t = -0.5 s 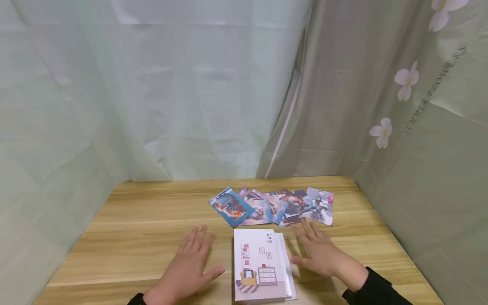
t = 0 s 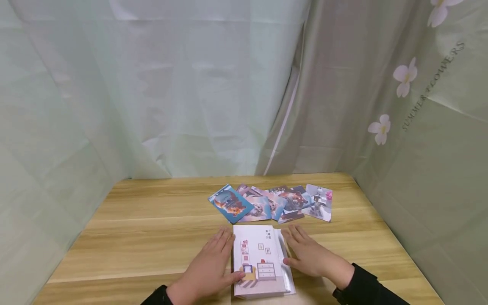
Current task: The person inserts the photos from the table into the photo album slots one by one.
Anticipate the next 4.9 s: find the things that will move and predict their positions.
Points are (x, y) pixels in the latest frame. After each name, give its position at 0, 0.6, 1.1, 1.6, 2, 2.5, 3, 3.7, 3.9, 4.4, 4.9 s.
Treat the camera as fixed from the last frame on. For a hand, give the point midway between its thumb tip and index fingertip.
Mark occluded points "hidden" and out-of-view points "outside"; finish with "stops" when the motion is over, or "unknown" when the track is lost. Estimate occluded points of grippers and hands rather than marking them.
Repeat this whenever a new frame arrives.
white photo album with illustrated cover: (262, 261) (261, 260) (261, 259) (260, 258) (260, 258) (261, 259) (260, 260) (249, 260) (246, 260) (237, 261) (236, 262)
left hand: (230, 255) (250, 274) (248, 273) (247, 271) (250, 270) (256, 262) (246, 255) (206, 259) (197, 262) (182, 271) (179, 281)

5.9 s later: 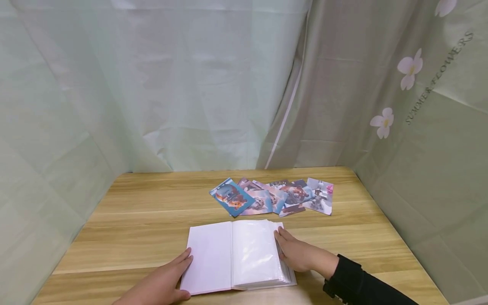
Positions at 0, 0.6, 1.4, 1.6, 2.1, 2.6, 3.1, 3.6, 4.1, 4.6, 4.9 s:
left hand: (183, 278) (183, 279) (190, 272) (200, 266) (213, 259) (227, 260) (234, 260) (238, 264) stops

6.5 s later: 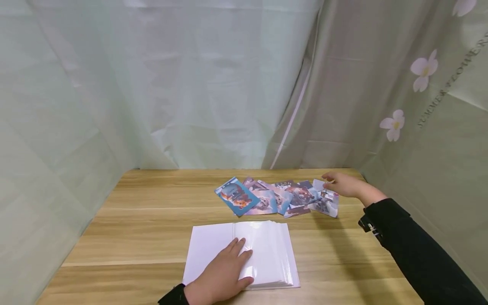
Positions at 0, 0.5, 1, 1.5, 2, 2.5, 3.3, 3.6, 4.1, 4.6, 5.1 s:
pale gray photo with pink corner mark: (325, 198) (325, 198) (325, 198) (325, 199) (325, 199) (327, 198) (336, 193) (340, 186) (337, 174) (328, 173) (312, 176)
right hand: (314, 182) (321, 179) (321, 183) (319, 190) (318, 192) (329, 187) (338, 177) (342, 172) (341, 159) (329, 157) (316, 160)

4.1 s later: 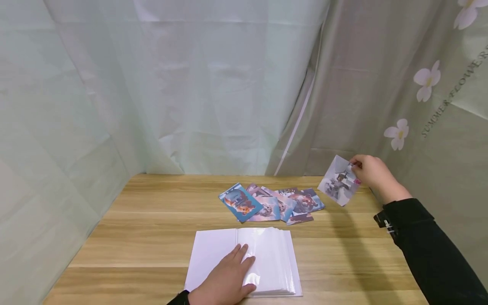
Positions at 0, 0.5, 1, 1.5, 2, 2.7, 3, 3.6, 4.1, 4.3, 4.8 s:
pale gray photo with pink corner mark: (340, 180) (330, 179) (315, 182) (297, 185) (280, 189) (268, 194) (268, 194) (266, 196) (268, 200) (268, 202) (268, 204)
right hand: (344, 166) (333, 164) (319, 166) (300, 170) (288, 175) (278, 182) (277, 183) (276, 187) stops

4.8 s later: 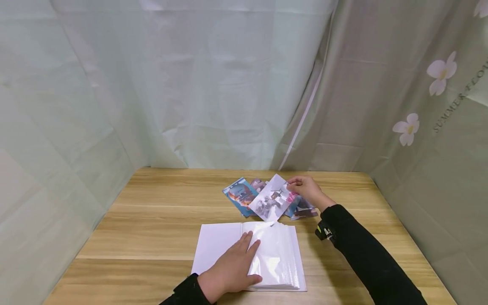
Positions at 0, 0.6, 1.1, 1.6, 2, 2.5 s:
pale gray photo with pink corner mark: (272, 200) (267, 201) (265, 203) stops
right hand: (279, 186) (269, 183) (264, 184) (260, 185) stops

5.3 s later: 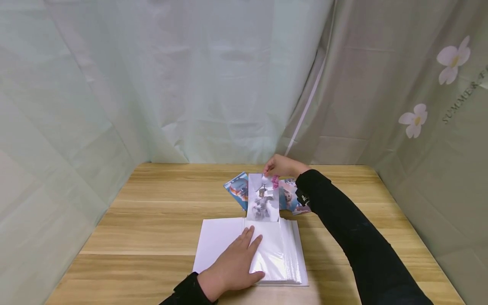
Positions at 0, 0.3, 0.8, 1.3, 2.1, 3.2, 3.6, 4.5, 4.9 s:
pale gray photo with pink corner mark: (263, 197) (263, 200) (262, 206) (262, 211) (262, 219) (262, 229) (262, 232) stops
right hand: (257, 177) (255, 179) (254, 185) (254, 190) (254, 198) (253, 207) (253, 211) stops

